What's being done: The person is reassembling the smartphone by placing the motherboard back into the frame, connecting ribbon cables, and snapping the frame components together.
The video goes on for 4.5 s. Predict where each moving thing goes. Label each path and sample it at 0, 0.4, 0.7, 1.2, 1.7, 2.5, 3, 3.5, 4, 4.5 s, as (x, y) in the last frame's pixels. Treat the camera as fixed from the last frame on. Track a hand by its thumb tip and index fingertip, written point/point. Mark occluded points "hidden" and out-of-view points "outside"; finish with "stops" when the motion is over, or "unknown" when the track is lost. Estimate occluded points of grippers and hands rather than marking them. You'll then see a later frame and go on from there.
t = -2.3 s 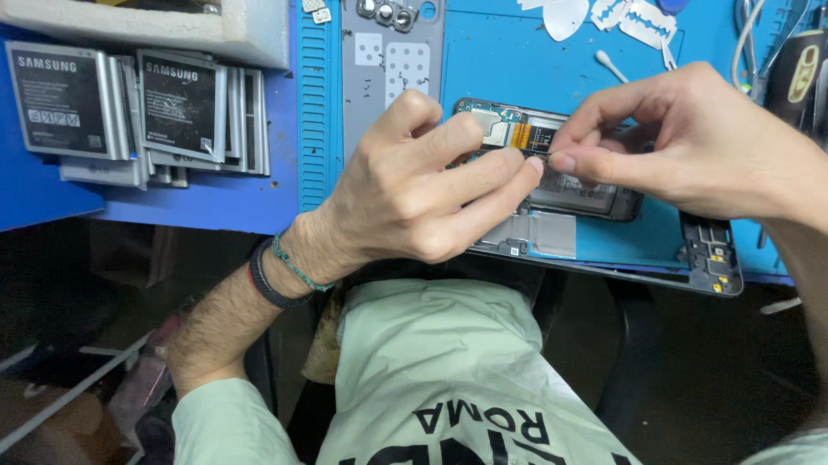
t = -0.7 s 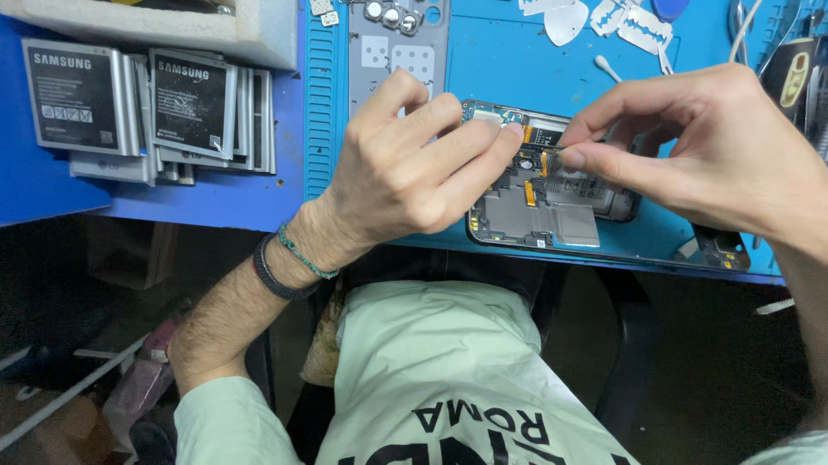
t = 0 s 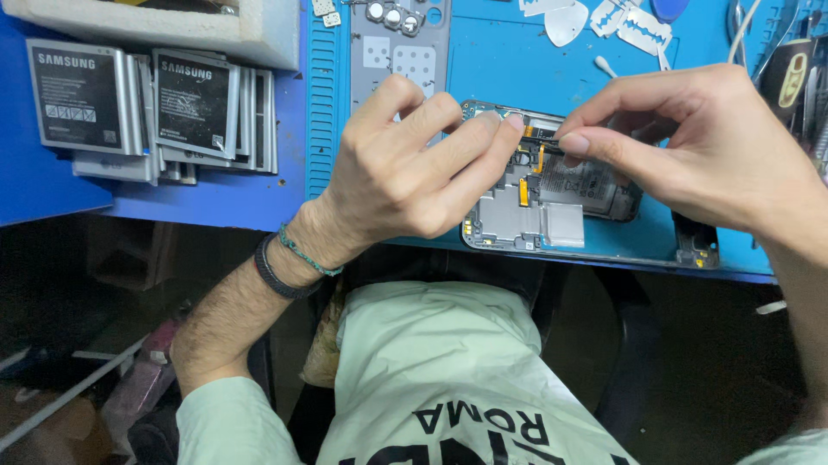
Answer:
black phone midframe: (593, 203) (585, 205) (595, 209) (571, 169) (571, 136) (549, 142) (575, 120) (627, 88) (587, 139) (567, 166)
left hand: (508, 126)/(505, 125) (521, 131)/(511, 136) (518, 135)/(518, 129) (484, 89)/(499, 73) (476, 53)/outside (482, 95)/(492, 60) (504, 74)/(512, 41) (522, 44)/(536, 30) (517, 151)/(513, 155) (497, 202)/(498, 190)
right hand: (562, 144)/(564, 148) (559, 147)/(568, 152) (566, 148)/(578, 146) (695, 96)/(656, 119) (723, 80)/(675, 103) (677, 181)/(671, 135) (678, 171)/(699, 126) (723, 134)/(772, 94) (696, 177)/(691, 174) (655, 212)/(659, 209)

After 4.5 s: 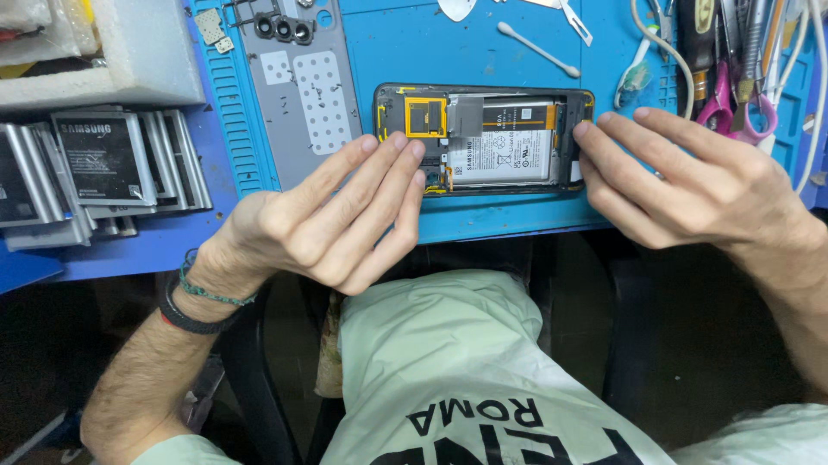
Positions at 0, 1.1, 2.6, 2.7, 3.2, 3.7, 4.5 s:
black phone midframe: (484, 139) (473, 145) (478, 144) (478, 143) (472, 141) (607, 52) (588, 67)
left hand: (408, 192)/(413, 180) (378, 214)/(370, 161) (436, 197)/(443, 83) (433, 196)/(434, 88) (439, 187)/(460, 70) (395, 204)/(375, 167) (418, 189)/(412, 159)
right hand: (590, 166)/(596, 163) (580, 181)/(576, 157) (559, 193)/(568, 160) (557, 200)/(566, 148) (492, 193)/(493, 87) (612, 123)/outside (592, 141)/(640, 15)

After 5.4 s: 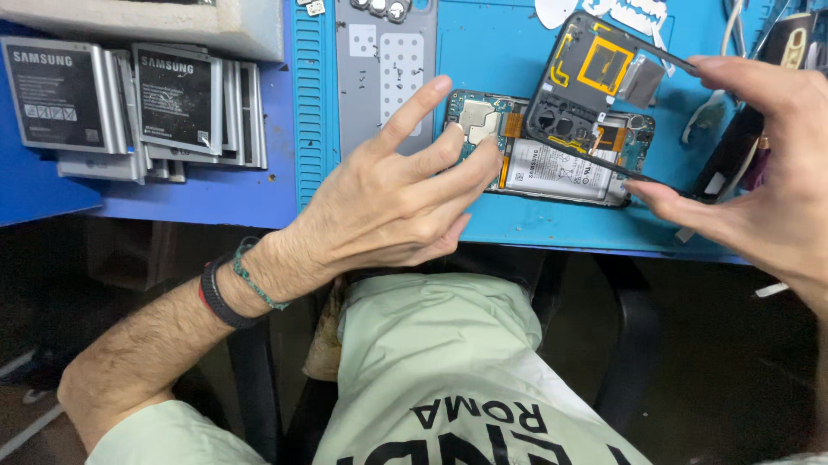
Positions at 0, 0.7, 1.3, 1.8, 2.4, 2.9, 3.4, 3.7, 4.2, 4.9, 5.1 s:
black phone midframe: (651, 110) (654, 109) (622, 129) (543, 151) (549, 152) (566, 151) (551, 151) (540, 154) (551, 153) (571, 195) (575, 244)
opened smartphone body with battery: (547, 149) (547, 149) (547, 149) (547, 149) (547, 149) (554, 152) (538, 153) (527, 157) (535, 157) (547, 197) (553, 242)
left hand: (466, 203)/(490, 154) (486, 208)/(496, 154) (444, 165)/(489, 133) (483, 222)/(545, 70) (478, 205)/(548, 56) (534, 193)/(576, 82) (632, 128)/(623, 104) (645, 154)/(630, 87) (665, 152)/(687, 117) (671, 108)/(673, 110) (616, 146)/(622, 123)
right hand: (641, 179)/(714, 64) (645, 182)/(717, 66) (619, 202)/(678, 91) (553, 204)/(586, 110) (556, 220)/(584, 116) (721, 178)/(733, 151) (581, 235)/(596, 201) (583, 234)/(585, 205) (581, 239)/(588, 205) (650, 199)/(654, 197) (642, 181)/(661, 183)

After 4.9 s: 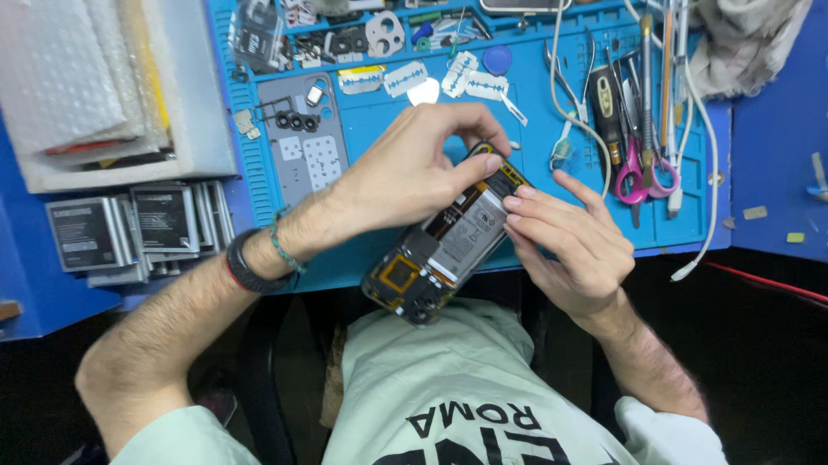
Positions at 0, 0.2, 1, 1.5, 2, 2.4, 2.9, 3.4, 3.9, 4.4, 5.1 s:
black phone midframe: (448, 232) (457, 269) (453, 341) (450, 332) (437, 325) (434, 326) (430, 327) (435, 328) (431, 321) (430, 328) (437, 217)
opened smartphone body with battery: (448, 232) (459, 268) (461, 339) (461, 332) (450, 324) (447, 324) (443, 324) (447, 326) (441, 318) (440, 325) (444, 215)
left hand: (498, 158)/(503, 158) (466, 192)/(472, 172) (413, 263)/(417, 246) (406, 254)/(417, 239) (389, 252)/(397, 247) (395, 235)/(401, 258) (407, 232)/(395, 256) (430, 221)/(405, 243) (403, 227)/(390, 248) (403, 230)/(382, 253) (386, 160)/(399, 159)
right hand: (507, 224)/(509, 222) (495, 212)/(501, 213) (468, 245)/(460, 227) (479, 233)/(472, 223) (471, 229)/(453, 218) (459, 227)/(445, 221) (454, 235)/(442, 221) (458, 230)/(456, 202) (464, 242)/(460, 243) (471, 253)/(469, 262) (475, 176)/(463, 164)

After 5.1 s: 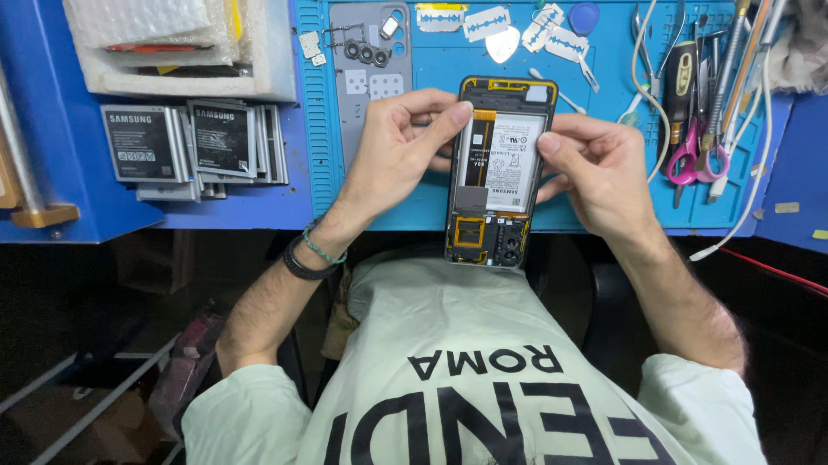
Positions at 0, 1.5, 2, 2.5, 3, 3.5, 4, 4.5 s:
black phone midframe: (499, 173) (510, 146) (511, 117) (537, 96) (499, 122) (500, 154) (498, 163) (494, 169)
opened smartphone body with battery: (499, 173) (510, 146) (511, 117) (537, 96) (499, 122) (500, 154) (498, 163) (494, 169)
left hand: (471, 107)/(477, 109) (481, 118)/(489, 114) (471, 111)/(479, 105) (426, 79)/(467, 55) (457, 100)/(442, 21) (491, 133)/(495, 56) (489, 164)/(505, 72) (486, 182)/(507, 64)
right hand: (541, 138)/(528, 124) (553, 109)/(545, 95) (552, 113)/(547, 89) (571, 121)/(600, 86) (589, 153)/(558, 115) (509, 254)/(526, 202) (507, 256)/(538, 194) (519, 189)/(522, 155)

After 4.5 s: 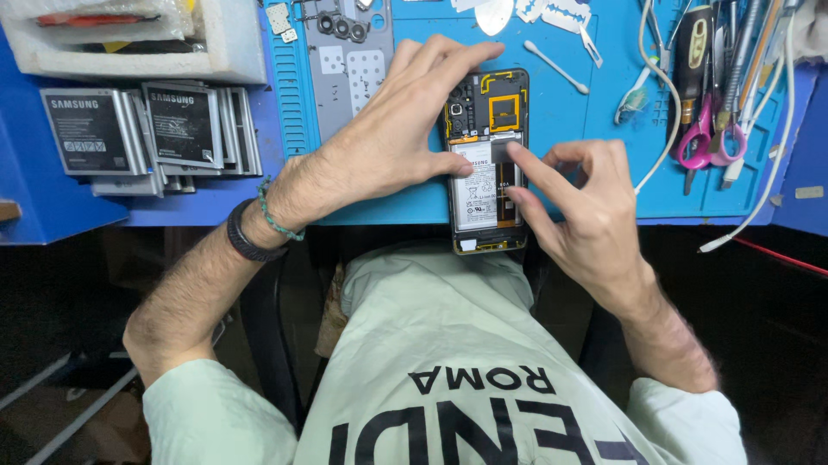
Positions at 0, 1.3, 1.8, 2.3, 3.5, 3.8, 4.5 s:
left hand: (478, 176)/(498, 44) (476, 155)/(512, 66) (474, 172)/(510, 62) (481, 183)/(500, 82) (506, 136)/(511, 68) (503, 123)/(526, 38) (505, 81)/(509, 77)
right hand: (514, 183)/(517, 146) (498, 168)/(491, 133) (497, 166)/(492, 134) (503, 173)/(493, 136) (511, 178)/(538, 142) (548, 128)/(588, 80) (533, 100)/(531, 72)

